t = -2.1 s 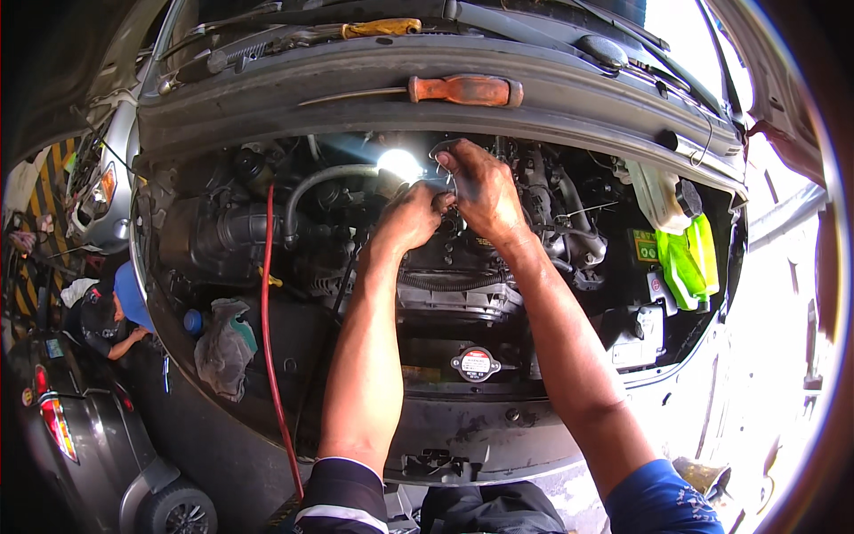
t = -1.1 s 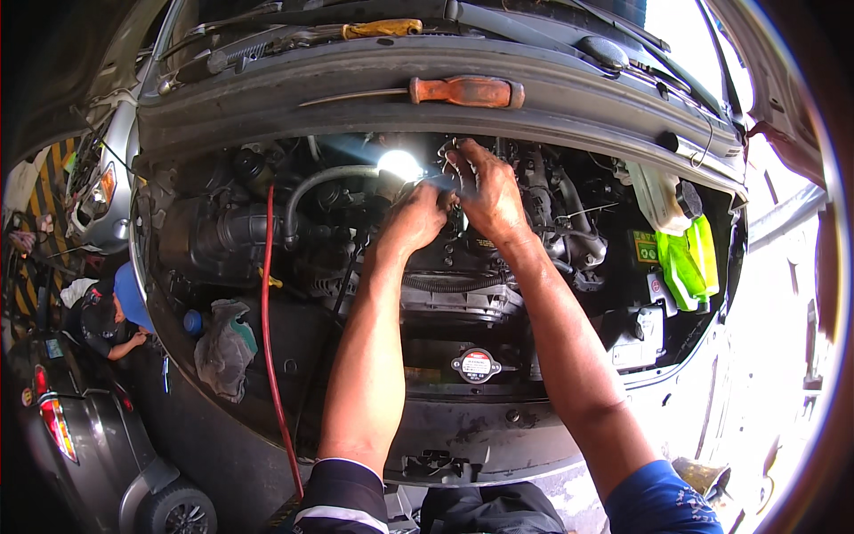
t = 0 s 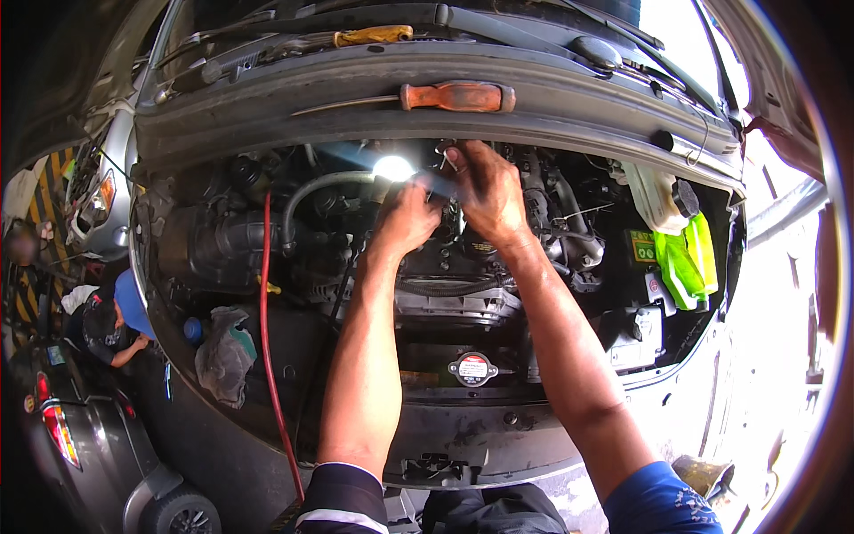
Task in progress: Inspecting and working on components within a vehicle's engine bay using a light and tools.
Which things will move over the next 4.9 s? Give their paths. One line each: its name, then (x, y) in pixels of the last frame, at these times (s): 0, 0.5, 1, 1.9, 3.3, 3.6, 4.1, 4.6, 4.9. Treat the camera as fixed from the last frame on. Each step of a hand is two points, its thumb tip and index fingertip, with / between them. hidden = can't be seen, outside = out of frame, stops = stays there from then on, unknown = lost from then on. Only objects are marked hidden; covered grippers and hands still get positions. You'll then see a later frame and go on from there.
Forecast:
thin bent metal wire: (451, 176) (450, 189) (463, 185) (455, 159) (460, 146) (440, 135) (439, 133) (447, 153) hidden
left hand: (439, 197)/(433, 183) (451, 207)/(441, 199) (400, 180)/(388, 167) (407, 198)/(387, 178) (384, 175)/(379, 174) (400, 176)/(380, 176) (399, 178)/(381, 182) (406, 185)/(380, 176) (402, 182)/(385, 175)
right hand: (452, 154)/(456, 155) (445, 159)/(454, 164) (465, 153)/(460, 151) (458, 140)/(455, 141) (455, 121)/(451, 128) (429, 131)/(426, 137) (429, 126)/(430, 135) (443, 133)/(441, 143) (434, 146)/(434, 153)

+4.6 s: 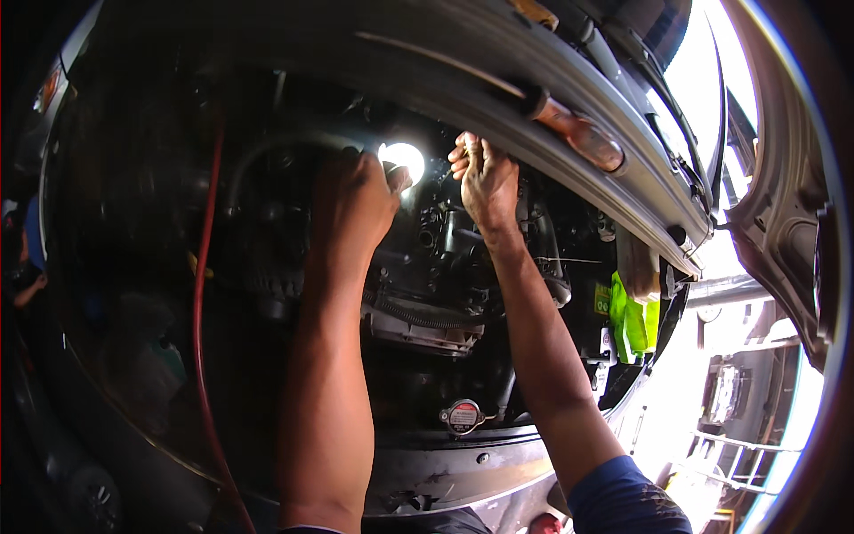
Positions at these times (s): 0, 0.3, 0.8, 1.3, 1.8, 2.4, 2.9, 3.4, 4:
left hand: (408, 177)/(375, 153) (407, 173)/(386, 156) (442, 152)/(424, 150) (443, 169)/(446, 152) (441, 140)/(428, 113) (432, 117)/(433, 112) (408, 114)/(413, 105) (438, 151)/(433, 127) (416, 166)/(409, 156)
right hand: (470, 132)/(458, 140) (453, 142)/(445, 149) (437, 174)/(434, 156) (438, 165)/(446, 149) (471, 158)/(454, 148) (451, 172)/(456, 158) (453, 173)/(455, 164) (462, 152)/(444, 154) (463, 153)/(450, 165)

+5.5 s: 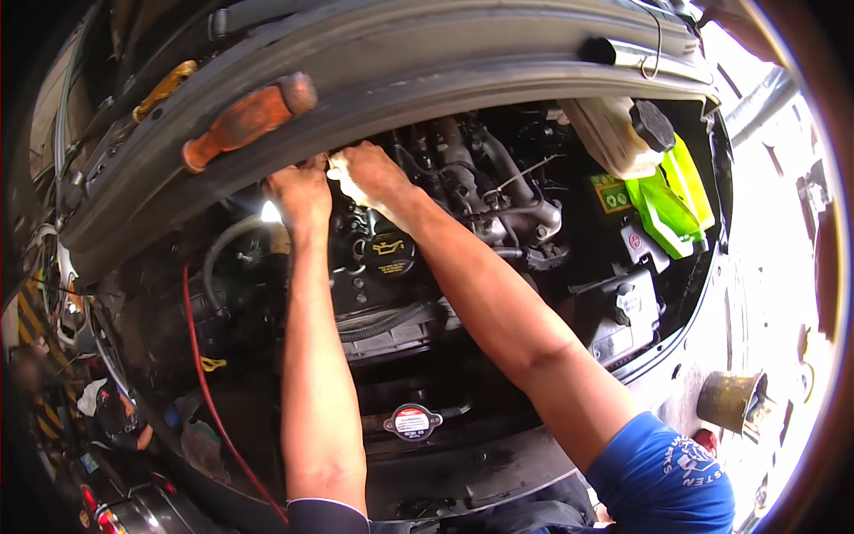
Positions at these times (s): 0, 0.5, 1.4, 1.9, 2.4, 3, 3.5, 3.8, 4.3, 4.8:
left hand: (311, 146)/(310, 142) (311, 141)/(316, 138) (316, 141)/(314, 139) (326, 172)/(320, 165) (304, 177)/(300, 164) (327, 181)/(324, 174) (341, 184)/(342, 166) (348, 177)/(345, 165) (337, 168)/(340, 164) (339, 176)/(341, 170)
right hand: (337, 178)/(338, 172) (332, 176)/(334, 168) (335, 172)/(337, 165) (454, 190)/(464, 192) (452, 200)/(463, 200) (456, 206)/(461, 202) (359, 141)/(351, 127) (328, 141)/(334, 133) (322, 145)/(324, 125) (319, 143)/(319, 125)

